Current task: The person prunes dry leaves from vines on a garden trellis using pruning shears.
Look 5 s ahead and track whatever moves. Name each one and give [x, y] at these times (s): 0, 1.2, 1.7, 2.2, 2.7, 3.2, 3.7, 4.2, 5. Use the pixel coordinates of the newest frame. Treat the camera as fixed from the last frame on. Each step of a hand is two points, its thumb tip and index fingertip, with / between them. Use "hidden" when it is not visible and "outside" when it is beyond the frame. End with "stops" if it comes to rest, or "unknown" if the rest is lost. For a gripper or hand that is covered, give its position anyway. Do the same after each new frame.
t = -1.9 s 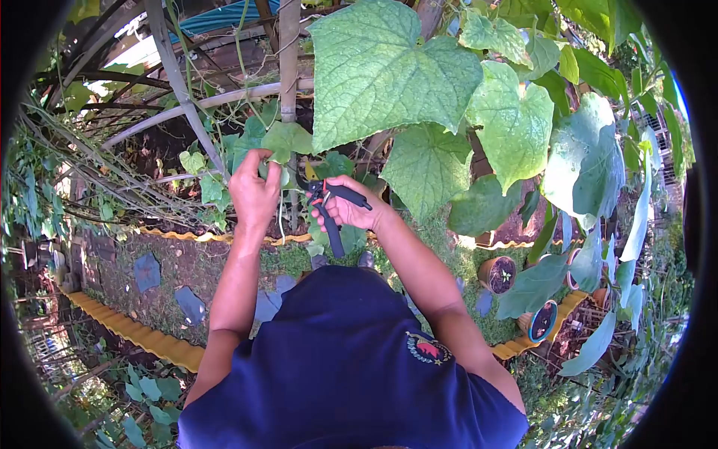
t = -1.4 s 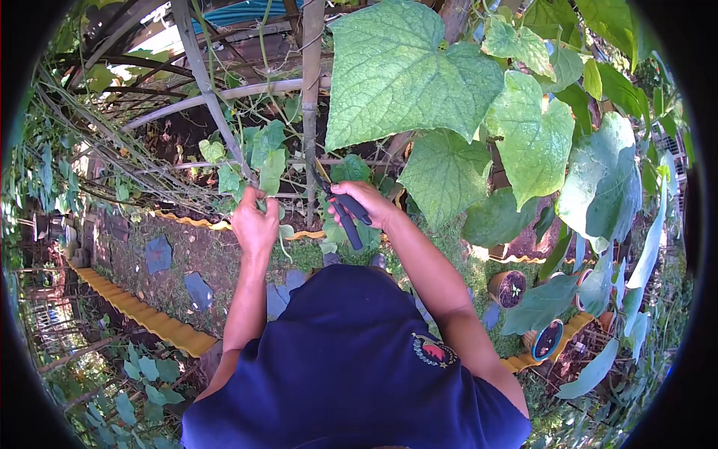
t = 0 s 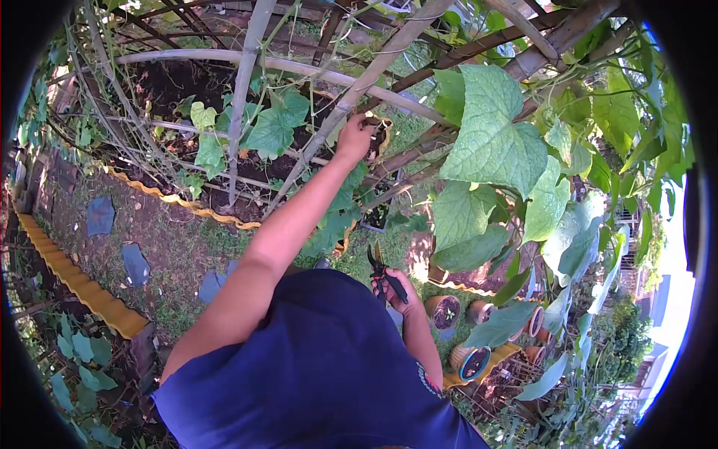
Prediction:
black pruning shears: [381, 275] [406, 312] [367, 347] [360, 362] [361, 345] [328, 276] [308, 259] [302, 241] [304, 246]
left hand: [369, 127]/[364, 119] [289, 332]/[286, 330] [305, 363]/[302, 358] [285, 371]/[285, 369] [299, 364]/[301, 366] [303, 232]/[301, 227] [292, 234]/[295, 229] [289, 235]/[291, 232] [293, 227]/[296, 219]
right hand: [389, 268]/[379, 275] [418, 309]/[396, 306] [366, 355]/[368, 346] [360, 369]/[356, 361] [354, 345]/[351, 344] [329, 282]/[320, 274] [307, 260]/[302, 257] [302, 235]/[297, 234] [305, 242]/[299, 240]

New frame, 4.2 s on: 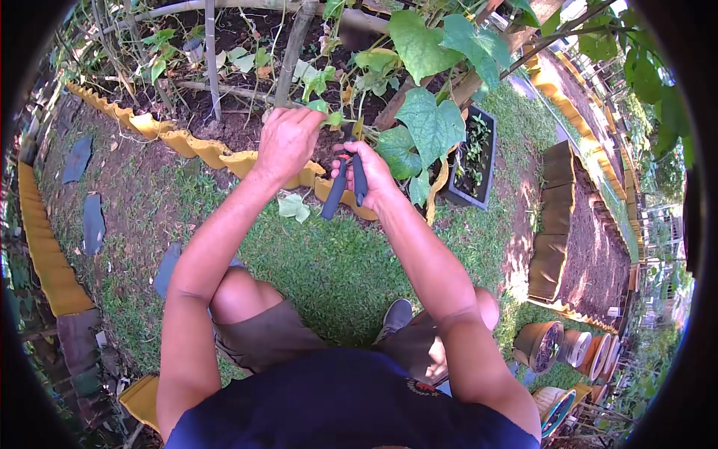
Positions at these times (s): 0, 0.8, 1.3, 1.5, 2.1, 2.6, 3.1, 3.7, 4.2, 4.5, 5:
black pruning shears: [348, 166] [351, 171] [369, 135] [374, 131] [371, 125] [369, 123] [365, 142] [346, 177] [346, 185] [343, 180] [352, 171]
small light green leaf: [322, 111] [336, 117] [344, 121] [347, 115] [346, 107] [342, 112] [326, 106] [231, 125] hidden hidden hidden
yellowing curled leaf: [377, 59] [377, 59] [377, 59] [377, 59] [377, 57] [378, 58] [353, 64] [220, 84] hidden hidden hidden
left hand: [314, 129]/[321, 118] [328, 109]/[340, 94] [355, 90]/[371, 69] [362, 88]/[377, 68] [360, 86]/[377, 72] [351, 90]/[369, 75] [332, 106]/[337, 95] [234, 95]/[231, 96] [255, 46]/[235, 34] [240, 71]/[240, 62] [336, 81]/[351, 69]
right hand: [348, 144]/[336, 149] [357, 157]/[340, 157] [370, 106]/[359, 123] [375, 99]/[370, 115] [374, 98]/[370, 115] [369, 93]/[366, 112] [370, 115]/[353, 128] [345, 158]/[334, 163] [345, 173]/[332, 176] [344, 163]/[329, 169] [357, 151]/[341, 158]

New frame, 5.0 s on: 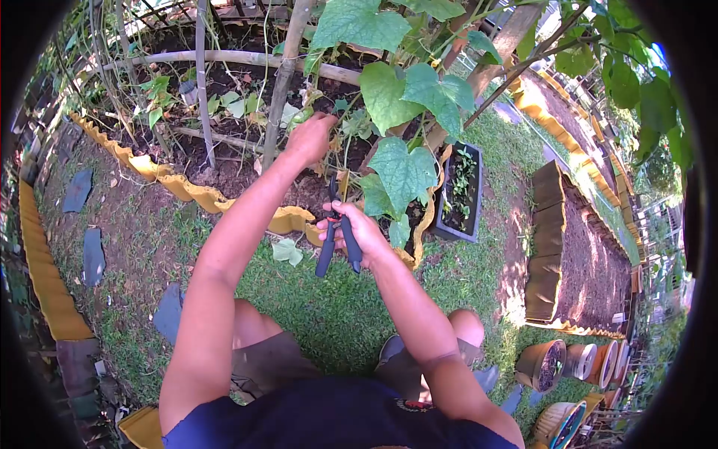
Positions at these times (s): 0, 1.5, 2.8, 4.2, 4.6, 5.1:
black pruning shears: [335, 220] [328, 199] [302, 169] [317, 245] [334, 245] [373, 231]
dry brown leaf: [334, 144] [271, 164] [190, 112] hidden hidden hidden
left hand: [318, 133]/[332, 121] [258, 118]/[263, 114] [154, 93]/[169, 98] [225, 104]/[222, 106] [233, 108]/[230, 101] [359, 142]/[358, 100]
right hand: [338, 201]/[325, 207] [319, 174]/[319, 180] [293, 156]/[288, 151] [305, 243]/[307, 244] [323, 247]/[326, 252] [366, 231]/[355, 226]

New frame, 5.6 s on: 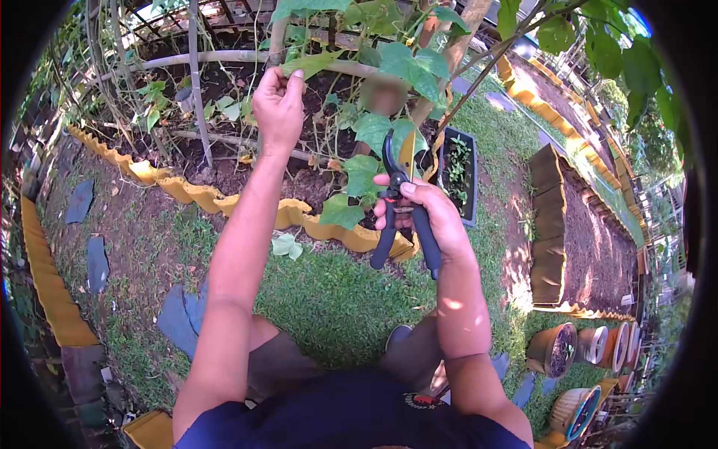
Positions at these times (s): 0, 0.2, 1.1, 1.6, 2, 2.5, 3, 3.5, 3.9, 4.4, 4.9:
black pruning shears: [399, 191] [376, 185] [379, 154] [362, 121] [361, 114] [356, 101] [354, 78] [357, 79] [357, 97] [339, 158] [331, 260]
broad light green leaf: [311, 64] [306, 59] [354, 72] [322, 84] [305, 77] [342, 50] [291, 58] [280, 74] [223, 82] [186, 124] [234, 97]
broad blue-green leaf: [311, 6] [311, 6] [311, 6] [311, 6] [311, 6] [311, 6] [326, 22] [314, 33] [246, 63] [224, 70] [214, 74]
left hand: [300, 72]/[300, 77] [294, 66]/[297, 70] [362, 79]/[361, 78] [328, 86]/[329, 85] [313, 79]/[316, 77] [324, 50]/[325, 13] [279, 54]/[289, 33] [268, 67]/[277, 48] [213, 70]/[215, 53] [188, 121]/[194, 120] [230, 109]/[218, 82]
right hand: [405, 184]/[379, 182] [380, 177]/[356, 179] [381, 138]/[364, 146] [354, 94]/[353, 112] [356, 92]/[347, 105] [358, 79]/[343, 90] [352, 56]/[338, 69] [354, 53]/[341, 68] [356, 73]/[345, 85] [330, 151]/[319, 153] [322, 264]/[323, 267]

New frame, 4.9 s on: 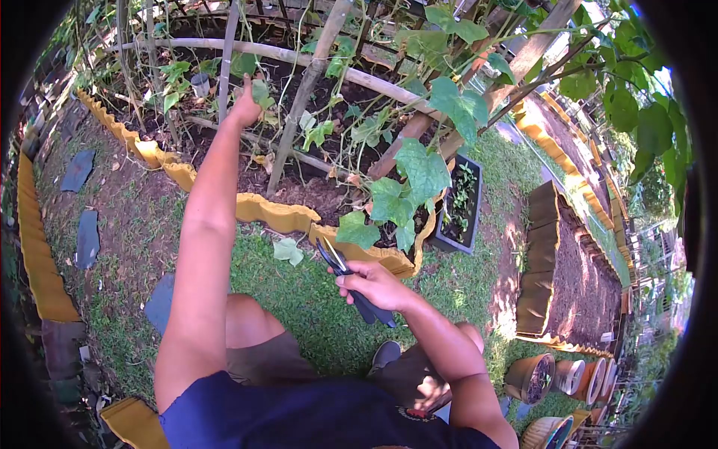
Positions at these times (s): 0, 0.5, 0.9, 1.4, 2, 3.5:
black pruning shears: [347, 277] [339, 278] [347, 247] [342, 256] [337, 279] [371, 256]
left hand: [254, 105]/[245, 74] [245, 120]/[244, 114] [338, 173]/[331, 172] [316, 188]/[316, 187] [320, 183]/[323, 180] [342, 236]/[352, 228]
right hand: [338, 280]/[337, 283] [330, 278]/[331, 284] [341, 238]/[335, 244] [335, 249]/[328, 256] [328, 271]/[328, 277] [364, 251]/[360, 258]

